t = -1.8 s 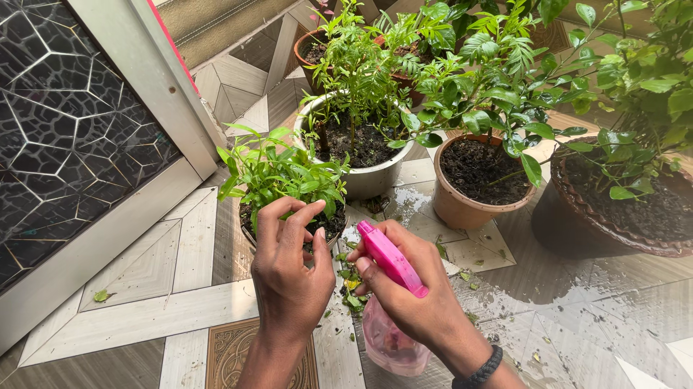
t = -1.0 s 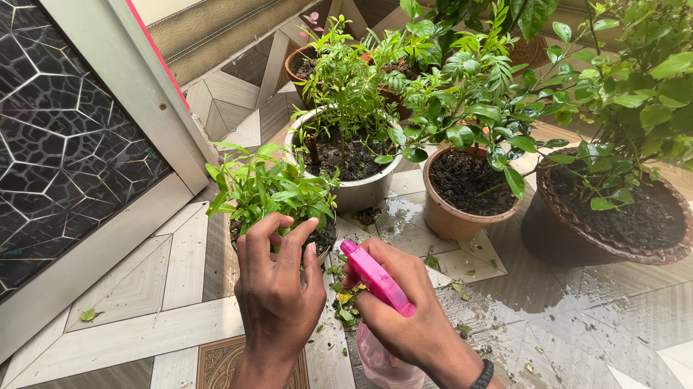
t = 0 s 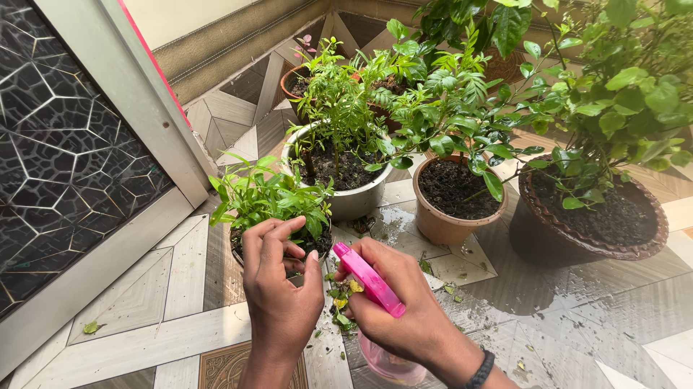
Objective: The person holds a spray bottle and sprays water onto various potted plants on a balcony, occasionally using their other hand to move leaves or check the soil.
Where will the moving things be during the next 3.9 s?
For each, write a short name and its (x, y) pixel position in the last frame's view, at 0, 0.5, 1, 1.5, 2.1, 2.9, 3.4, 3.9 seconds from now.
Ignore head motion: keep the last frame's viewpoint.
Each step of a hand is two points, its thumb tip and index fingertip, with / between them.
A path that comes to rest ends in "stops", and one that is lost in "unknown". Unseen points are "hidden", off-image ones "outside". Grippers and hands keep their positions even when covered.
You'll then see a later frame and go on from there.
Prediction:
pink spray bottle: (383, 316) (541, 269) (623, 254) (638, 248) (629, 248) (607, 256) (597, 265) (574, 273)
left hand: (313, 257)/(300, 220) (420, 215)/(413, 172) (569, 167)/(599, 105) (578, 155)/(600, 96) (546, 164)/(549, 135) (516, 149)/(521, 135) (478, 159)/(474, 138) (433, 180)/(412, 169)
right hand: (360, 298)/(347, 278) (506, 224)/(492, 193) (617, 197)/(609, 187) (641, 188)/(626, 176) (628, 188)/(618, 176) (592, 204)/(582, 185) (575, 207)/(565, 193) (549, 223)/(538, 208)

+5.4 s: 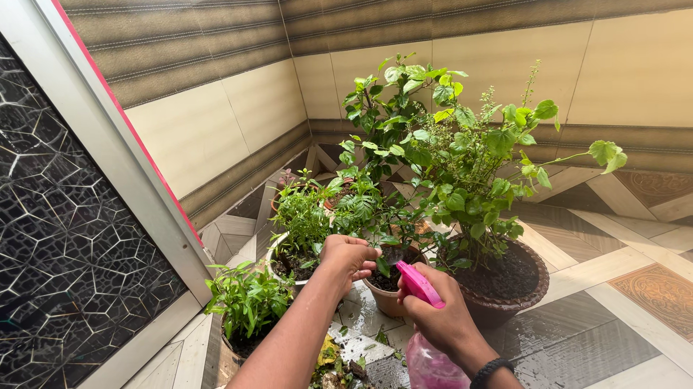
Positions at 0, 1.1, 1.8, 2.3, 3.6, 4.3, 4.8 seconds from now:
pink spray bottle: (430, 330) (325, 369) (328, 386) (321, 387) (324, 377) stops
left hand: (378, 252)/(368, 247) (279, 333)/(269, 309) (278, 334)/(265, 306) (280, 336)/(268, 308) (281, 339)/(271, 307) stops
right hand: (409, 300)/(402, 291) (306, 352)/(297, 337) (313, 366)/(306, 359) (307, 368)/(299, 355) (309, 360)/(303, 349) (309, 359)/(299, 343) (297, 369)/(304, 342)

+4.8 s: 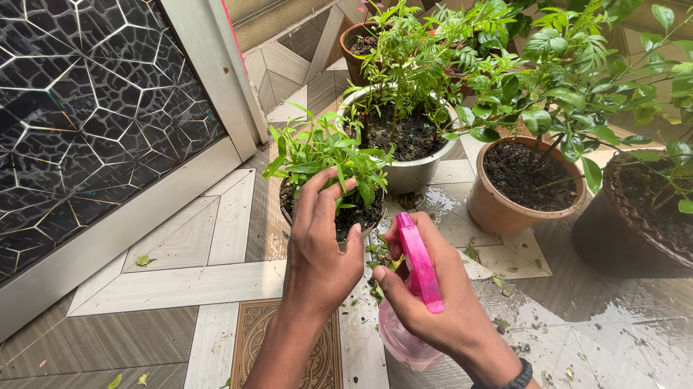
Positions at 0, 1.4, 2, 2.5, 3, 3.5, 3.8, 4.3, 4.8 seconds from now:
pink spray bottle: (416, 294) (422, 304) (420, 293) (414, 301) (417, 302) (424, 302) (430, 301) (429, 298) (424, 289)
right hand: (378, 276)/(390, 243) (392, 253)/(387, 252) (390, 241)/(382, 219) (383, 251)/(380, 250) (387, 252)/(383, 255) (396, 251)/(398, 260) (406, 245)/(396, 251) (402, 251)/(395, 244) (394, 250)/(393, 231)

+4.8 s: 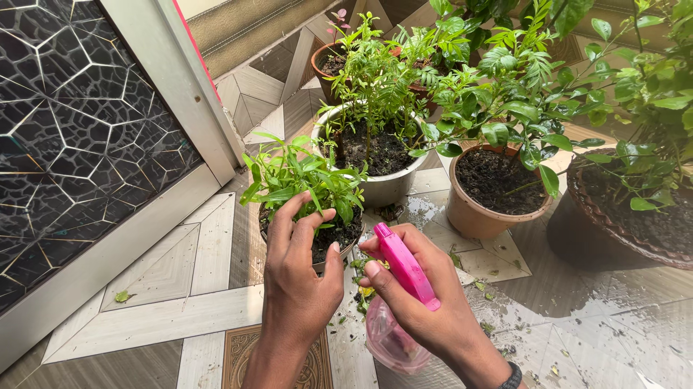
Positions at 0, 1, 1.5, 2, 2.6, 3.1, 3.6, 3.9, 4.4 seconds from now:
pink spray bottle: (401, 303) (320, 296) (282, 307) (291, 311) (301, 317) (298, 307) (300, 302) (309, 306) (324, 290)
left hand: (334, 246)/(327, 211) (365, 300)/(343, 234) (291, 287)/(291, 244) (299, 269)/(305, 250) (306, 282)/(313, 269) (302, 273)/(307, 267) (302, 270)/(304, 259) (310, 272)/(317, 258) (345, 272)/(340, 230)
right hand: (369, 267)/(367, 248) (258, 312)/(309, 226) (303, 276)/(287, 244) (332, 273)/(341, 211) (352, 286)/(361, 227) (348, 294)/(357, 234) (328, 331)/(342, 247) (316, 365)/(332, 254) (310, 349)/(334, 236)

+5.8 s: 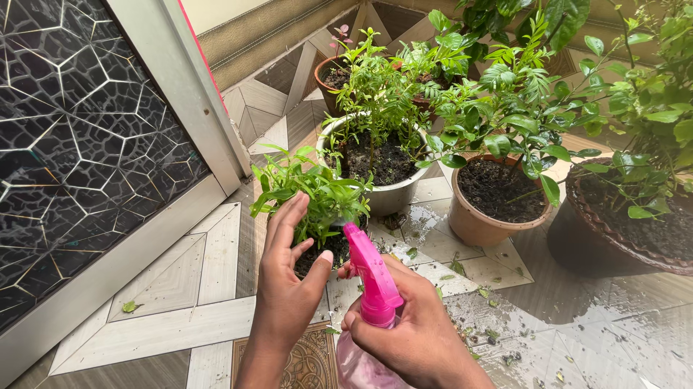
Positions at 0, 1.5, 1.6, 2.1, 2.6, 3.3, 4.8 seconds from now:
pink spray bottle: (374, 313) (380, 320) (381, 319) (382, 318) (578, 202) outside outside
left hand: (327, 256)/(306, 196) (330, 257)/(315, 197) (331, 258)/(315, 198) (331, 255)/(315, 196) (429, 210)/(432, 159) (685, 138)/outside outside
right hand: (351, 322)/(344, 277) (355, 325)/(348, 269) (356, 326)/(349, 266) (358, 324)/(351, 279) (543, 192)/(534, 131) outside outside

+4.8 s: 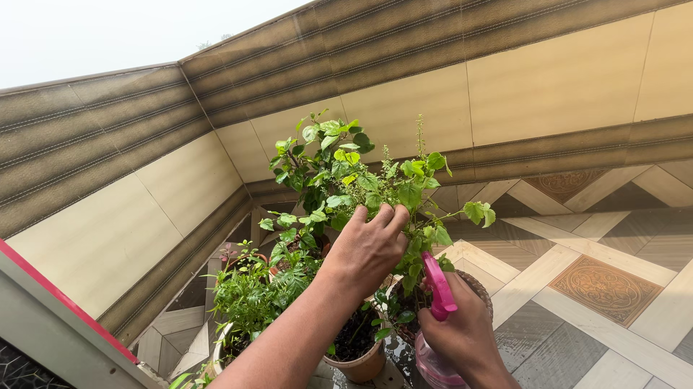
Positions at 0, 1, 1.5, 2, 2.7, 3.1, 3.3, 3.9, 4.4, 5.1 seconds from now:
pink spray bottle: (440, 322) (414, 340) (397, 358) (390, 359) (356, 368) (328, 382) (321, 384) outside outside outside
left hand: (388, 252)/(386, 241) (357, 292)/(357, 249) (318, 337)/(311, 300) (320, 330)/(305, 284) (286, 329)/(268, 303) (268, 354)/(248, 323) (260, 383)/(241, 349) outside/(239, 374) outside outside
right hand: (428, 309)/(429, 284) (399, 336)/(391, 299) (383, 355)/(373, 330) (374, 354)/(362, 329) (337, 367)/(316, 327) (304, 383)/(289, 350) (301, 385)/(288, 344) outside/(302, 366) outside/(286, 382) outside

